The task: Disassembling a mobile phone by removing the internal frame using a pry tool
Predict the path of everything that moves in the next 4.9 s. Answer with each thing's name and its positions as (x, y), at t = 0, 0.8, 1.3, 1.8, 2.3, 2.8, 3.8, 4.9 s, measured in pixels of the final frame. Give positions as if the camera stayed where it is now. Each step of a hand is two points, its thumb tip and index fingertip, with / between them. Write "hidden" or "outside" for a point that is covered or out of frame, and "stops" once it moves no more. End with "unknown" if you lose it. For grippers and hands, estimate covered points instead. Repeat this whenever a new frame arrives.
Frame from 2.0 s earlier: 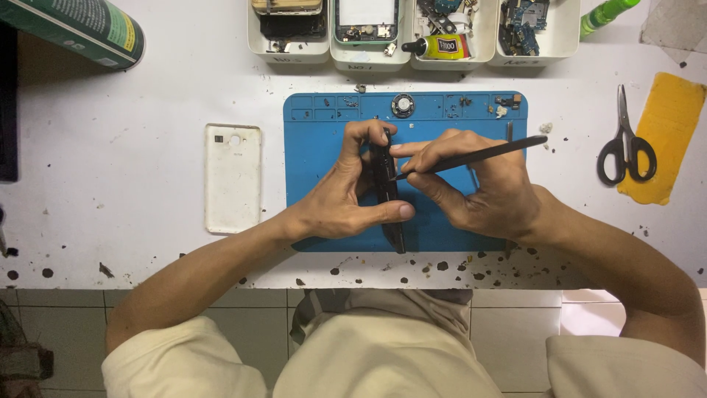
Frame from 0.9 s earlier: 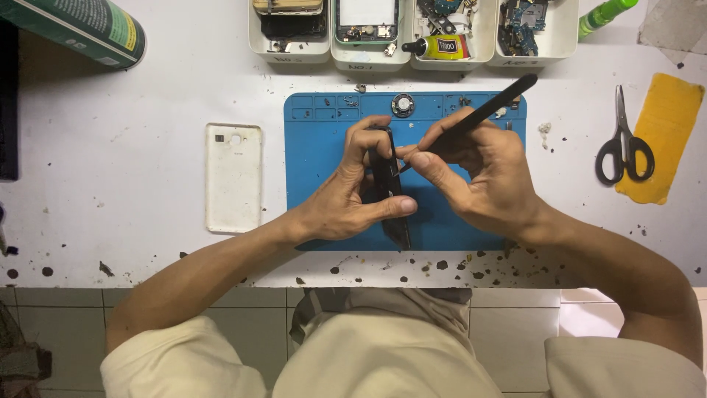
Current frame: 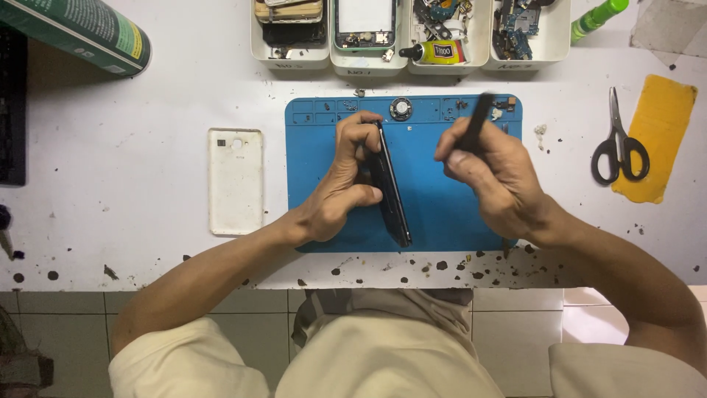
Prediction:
black mobile phone: (389, 184) (409, 141) (406, 152) (402, 158) stops
long black pry tool: (472, 130) (473, 155) (460, 170) (457, 174) (460, 171) (531, 113) (481, 146) (464, 101)
left hand: (370, 195)/(377, 153) (368, 163)/(396, 130) (363, 154)/(380, 146) (361, 163)/(377, 155) (372, 159)/(370, 157) stops
right hand: (455, 158)/(440, 157) (445, 142)/(435, 131) (435, 154)/(423, 142) (433, 161)/(422, 150) (434, 180)/(430, 137) (478, 142)/(463, 124) (435, 153)/(428, 149) (429, 125)/(417, 129)

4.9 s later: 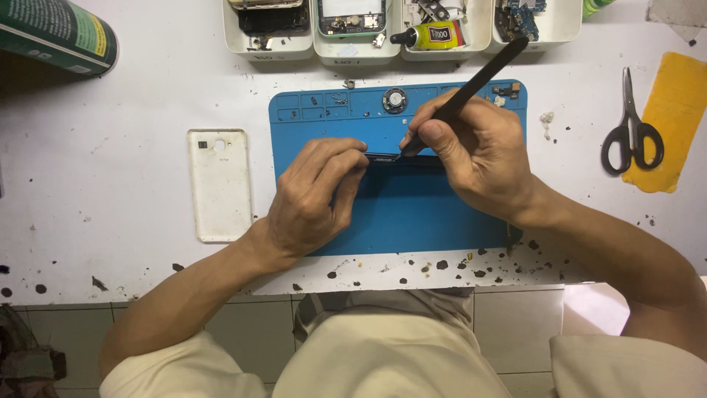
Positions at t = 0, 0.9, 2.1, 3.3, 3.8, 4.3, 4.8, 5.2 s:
long black pry tool: (462, 97) (483, 112) (465, 121) (462, 81) (476, 103) (475, 116) (451, 171) (461, 86)
left hand: (360, 164)/(361, 162) (365, 167)/(371, 165) (366, 163)/(372, 163) (385, 169)/(378, 156) (365, 156)/(376, 158) (368, 158)/(378, 157) (367, 157)/(383, 156) (365, 156)/(383, 155)
right hand: (423, 127)/(411, 128) (442, 135)/(428, 132) (425, 146)/(413, 145) (426, 115)/(418, 115) (437, 129)/(424, 124) (437, 139)/(422, 134) (413, 172)/(405, 167) (426, 116)/(411, 124)

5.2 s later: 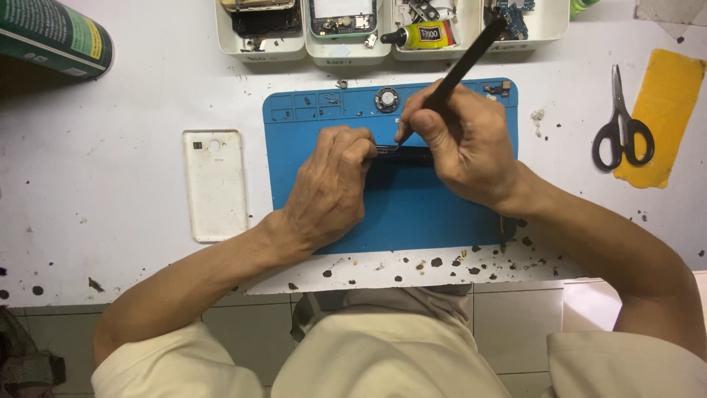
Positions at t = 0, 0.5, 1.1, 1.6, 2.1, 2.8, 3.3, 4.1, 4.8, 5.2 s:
black mobile phone: (397, 154) (396, 154) (396, 151) (395, 146) (383, 147) (392, 149) (393, 142) stops
long black pry tool: (449, 83) (437, 68) (464, 66) (484, 49) (523, 51) (518, 92) (484, 156) (484, 156) (483, 155) (483, 150)
left hand: (357, 153)/(375, 153) (360, 156)/(376, 151) (363, 152)/(373, 143) (352, 152)/(356, 125) (339, 146)/(348, 125) (344, 142)/(360, 137) (344, 139)/(356, 133) (349, 145)/(353, 144) (360, 150)/(350, 146) (369, 148)/(367, 141)
right hand: (415, 112)/(401, 121) (410, 102)/(403, 110) (435, 93)/(419, 92) (454, 76)/(435, 72) (489, 77)/(470, 71) (503, 106)/(482, 113) (442, 160)/(444, 147) (444, 145)/(444, 136) (442, 145)/(445, 140) (442, 137)/(446, 136)

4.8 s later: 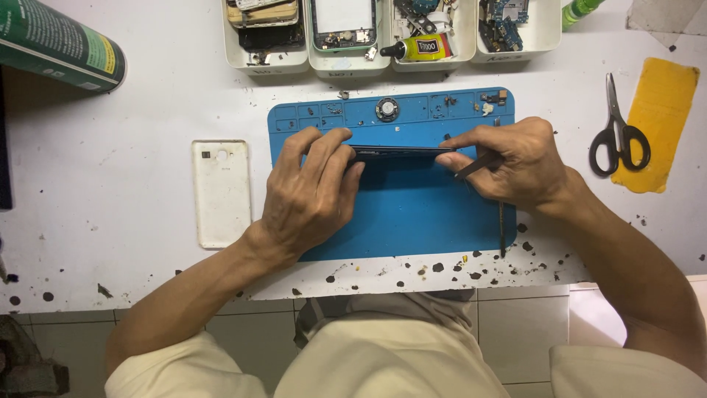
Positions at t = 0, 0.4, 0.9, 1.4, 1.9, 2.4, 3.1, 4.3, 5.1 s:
long black pry tool: (481, 163) (481, 158) (480, 155) (479, 157) (482, 156) (476, 164) (476, 156) (540, 82) (531, 120)
left hand: (361, 159)/(352, 155) (370, 157)/(368, 150) (372, 154)/(369, 149) (372, 157)/(368, 150) (366, 157)/(369, 148) (370, 155)/(374, 152) (371, 151)/(373, 150) (355, 144)/(371, 146) (357, 145)/(373, 145)
right hand: (441, 154)/(444, 149) (441, 146)/(445, 144) (439, 148)/(443, 145) (440, 148)/(444, 143) (441, 154)/(443, 144) (434, 152)/(429, 145) (435, 145)/(435, 140) (505, 106)/(481, 103) (475, 132)/(474, 122)

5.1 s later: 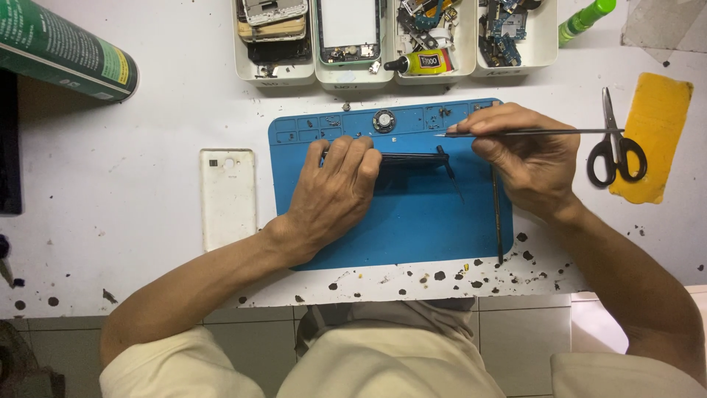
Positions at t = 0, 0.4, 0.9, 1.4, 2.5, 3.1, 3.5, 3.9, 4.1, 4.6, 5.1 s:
long black pry tool: (528, 133) (502, 176) (501, 173) (489, 186) (471, 100) (491, 137) (473, 117) (450, 95) (445, 113) (446, 153) (496, 106)
left hand: (360, 155)/(375, 155) (357, 155)/(374, 157) (371, 160)/(376, 160) (373, 162)/(377, 162) (367, 158)/(377, 161) (371, 159)/(379, 159) (371, 157)/(379, 158) (371, 159)/(376, 159) (370, 159)/(376, 160) (368, 157)/(378, 157) (367, 151)/(377, 151)
right hand: (474, 143)/(473, 134) (444, 177)/(443, 169) (441, 173)/(438, 168) (439, 173)/(424, 171) (433, 122)/(423, 120) (437, 150)/(432, 144) (425, 141)/(417, 136) (411, 135)/(403, 130) (408, 143)/(400, 139) (410, 165)/(403, 160) (432, 142)/(430, 126)

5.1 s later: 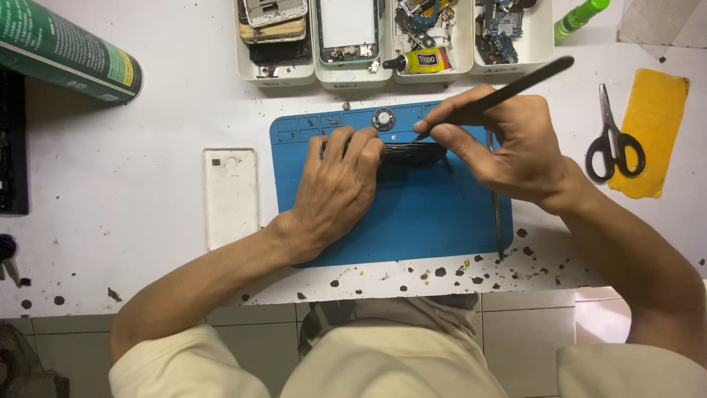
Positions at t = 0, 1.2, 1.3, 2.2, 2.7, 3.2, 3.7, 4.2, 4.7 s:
long black pry tool: (493, 99) (477, 176) (476, 175) (445, 72) (473, 68) (546, 89) (533, 109) (529, 119) (525, 126)
right hand: (431, 136)/(429, 121) (432, 159)/(426, 159) (434, 160)/(425, 155) (418, 120)/(412, 118) (433, 116)/(426, 109) (492, 111)/(486, 101) (477, 129)/(475, 117) (467, 138)/(471, 125) (464, 146)/(467, 133)

